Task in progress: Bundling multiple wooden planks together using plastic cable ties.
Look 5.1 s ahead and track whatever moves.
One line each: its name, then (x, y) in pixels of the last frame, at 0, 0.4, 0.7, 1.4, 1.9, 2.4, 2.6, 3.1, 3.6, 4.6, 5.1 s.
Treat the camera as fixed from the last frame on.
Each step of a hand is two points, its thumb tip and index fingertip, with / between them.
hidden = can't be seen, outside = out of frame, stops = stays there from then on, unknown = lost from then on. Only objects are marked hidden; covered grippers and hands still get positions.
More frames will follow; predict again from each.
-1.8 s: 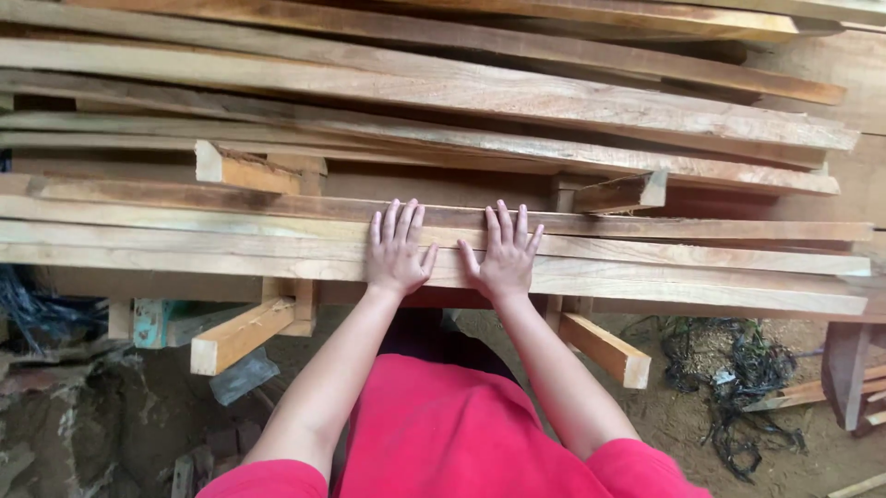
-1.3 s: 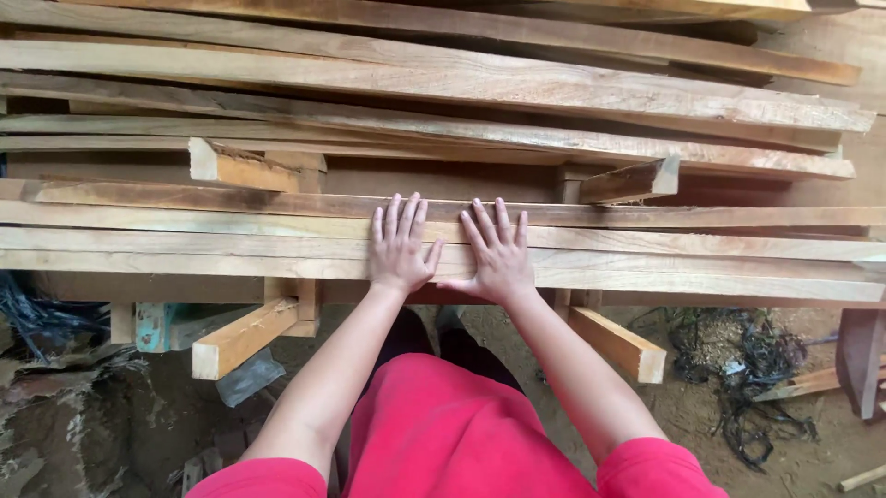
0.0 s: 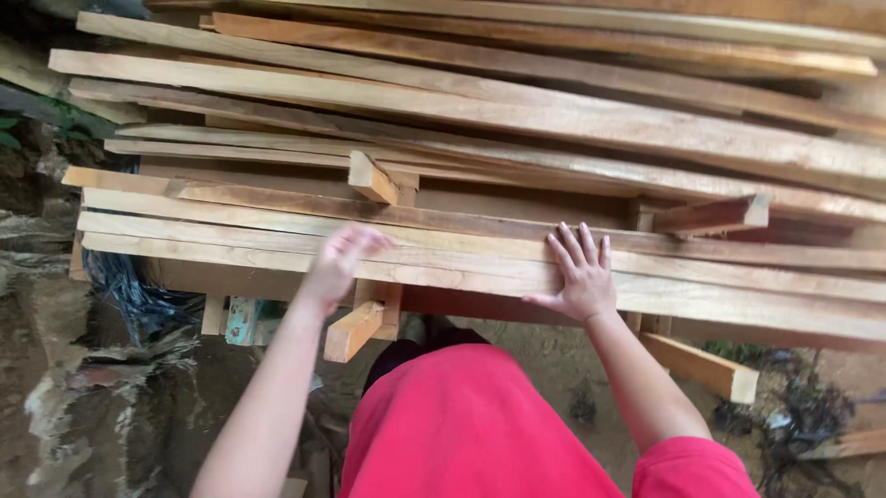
black plastic tie strip: hidden hidden hidden hidden hidden hidden hidden (63, 254) (193, 208) (321, 218) (312, 204)
left hand: (372, 230)/(390, 235) (385, 243)/(350, 199) (385, 247)/(350, 204) (229, 248)/(232, 236) (96, 263)/(95, 259) (120, 221)/(118, 218) (91, 223)/(90, 221) (73, 251)/(74, 247) (103, 264)/(91, 252) (291, 182)/(298, 169) (316, 210)/(337, 227)
right hand: (526, 300)/(548, 237) (525, 291)/(549, 229) (531, 273)/(549, 227) (251, 220)/(256, 200) (165, 243)/(166, 193) (169, 243)/(177, 193) (168, 248)/(179, 196) (71, 227)/(97, 206) (178, 187)/(177, 187) (298, 173)/(287, 186) (298, 170)/(290, 175)

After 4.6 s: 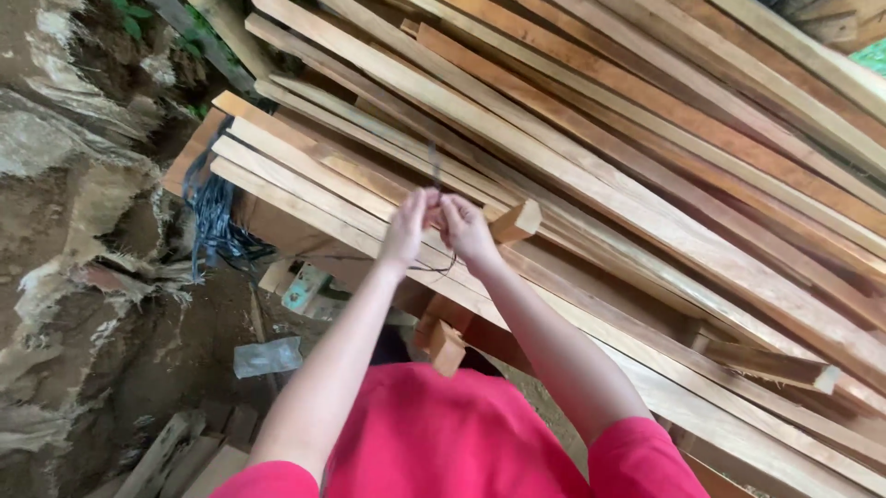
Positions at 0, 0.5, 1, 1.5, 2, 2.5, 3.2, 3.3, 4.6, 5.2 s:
black plastic tie strip: (446, 246) (441, 230) (431, 239) (457, 226) (457, 262) (445, 256) (461, 290) (463, 291) (443, 232) (450, 251)
left hand: (441, 207)/(446, 195) (441, 235)/(449, 257) (395, 296)/(394, 316) (375, 324)/(379, 337) (394, 273)/(404, 275) (398, 264)/(409, 264) (393, 285)/(393, 276) (391, 287)/(392, 278) (411, 281)/(414, 286) (436, 242)/(440, 248)
right hand: (443, 198)/(427, 204) (448, 197)/(437, 198) (438, 170)/(430, 167) (449, 153)/(445, 151) (425, 204)/(426, 200) (415, 182)/(441, 202) (482, 254)/(459, 228) (483, 253)/(461, 230) (464, 211)/(459, 210) (467, 186)/(459, 202)

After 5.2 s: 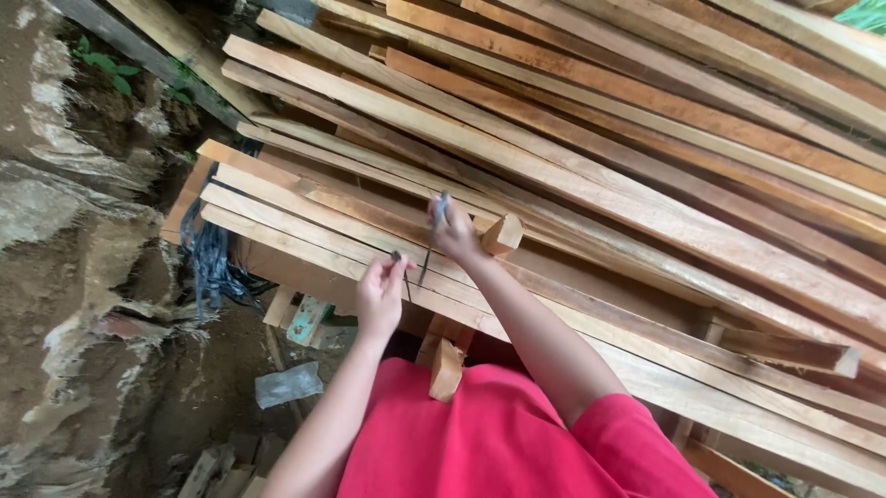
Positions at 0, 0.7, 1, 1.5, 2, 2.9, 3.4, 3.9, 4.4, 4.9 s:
black plastic tie strip: (424, 266) (414, 230) (411, 222) (415, 225) (421, 224) (429, 243) (426, 221) stops
left hand: (405, 260)/(410, 265) (421, 227)/(425, 232) (415, 221)/(419, 224) (415, 231)/(413, 235) (433, 217)/(426, 217) (423, 261)/(430, 264) (422, 224)/(427, 222) (440, 194)/(438, 191) (388, 198)/(380, 185) (430, 204)/(430, 207)
right hand: (433, 200)/(428, 216) (399, 187)/(385, 187) (420, 238)/(418, 225) (432, 222)/(426, 221) (422, 236)/(426, 241) (435, 217)/(432, 216) (435, 218)/(431, 217) (430, 219)/(427, 227) (432, 212)/(431, 226) (435, 208)/(428, 219)

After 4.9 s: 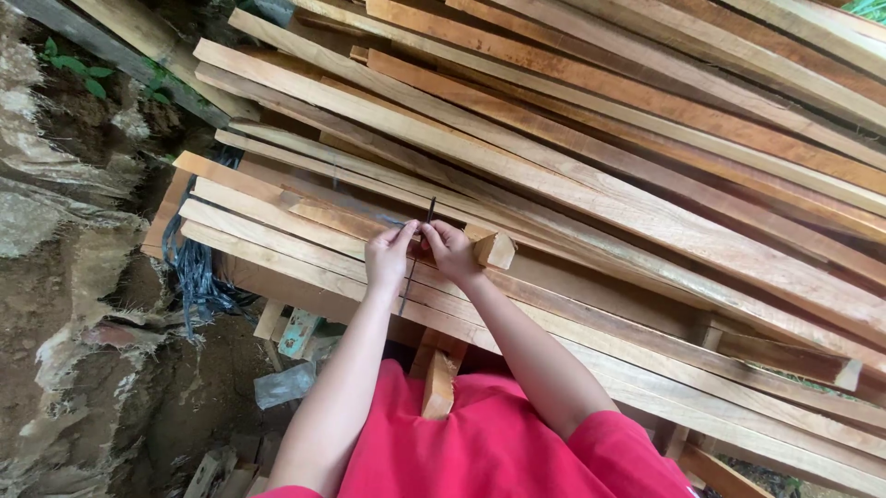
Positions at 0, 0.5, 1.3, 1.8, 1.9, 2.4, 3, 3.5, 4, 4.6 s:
black plastic tie strip: (418, 243) (420, 240) (420, 240) (422, 238) (422, 237) (418, 242) (416, 245) (419, 263) (419, 260) (419, 243)
left hand: (419, 225)/(419, 227) (423, 235)/(422, 226) (423, 230)/(421, 225) (425, 234)/(421, 232) (424, 237)/(422, 235) (424, 236)/(424, 231) (421, 231)/(419, 230) (423, 273)/(420, 267) (420, 269)/(421, 257) (411, 229)/(423, 244)

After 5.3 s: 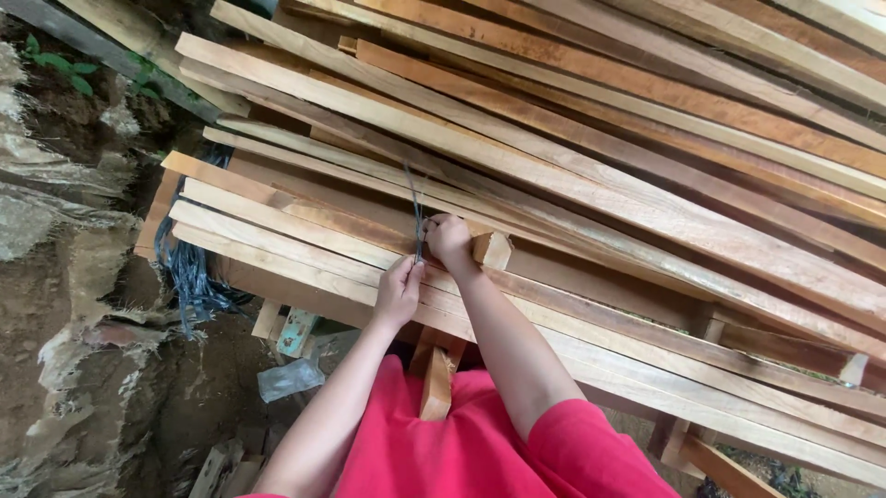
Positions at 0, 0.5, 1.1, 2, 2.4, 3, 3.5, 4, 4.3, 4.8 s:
left hand: (421, 263)/(423, 281) (421, 262)/(422, 281) (424, 264)/(426, 280) (423, 233)/(425, 252) (422, 266)/(423, 283) (422, 255)/(431, 268) (418, 248)/(404, 231) (421, 242)/(420, 244) stops

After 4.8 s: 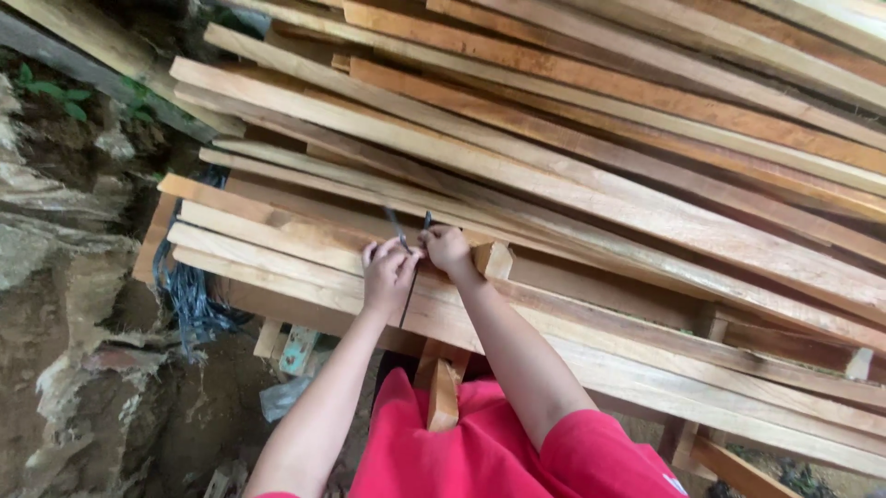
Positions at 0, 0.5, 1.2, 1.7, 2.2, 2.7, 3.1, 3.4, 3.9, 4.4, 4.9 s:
left hand: (419, 254)/(418, 260) (414, 250)/(417, 263) (416, 260)/(414, 272) (425, 272)/(423, 278) (424, 271)/(422, 277) (422, 274)/(421, 274) (423, 272)/(422, 273) (421, 270)/(420, 273) (417, 261)/(418, 277) (410, 272)/(417, 283) (400, 277)/(408, 290)
right hand: (421, 234)/(420, 238) (423, 230)/(418, 236) (425, 234)/(424, 236) (421, 235)/(420, 234) (419, 230)/(419, 234) (418, 245)/(423, 260) (421, 250)/(421, 253) stops

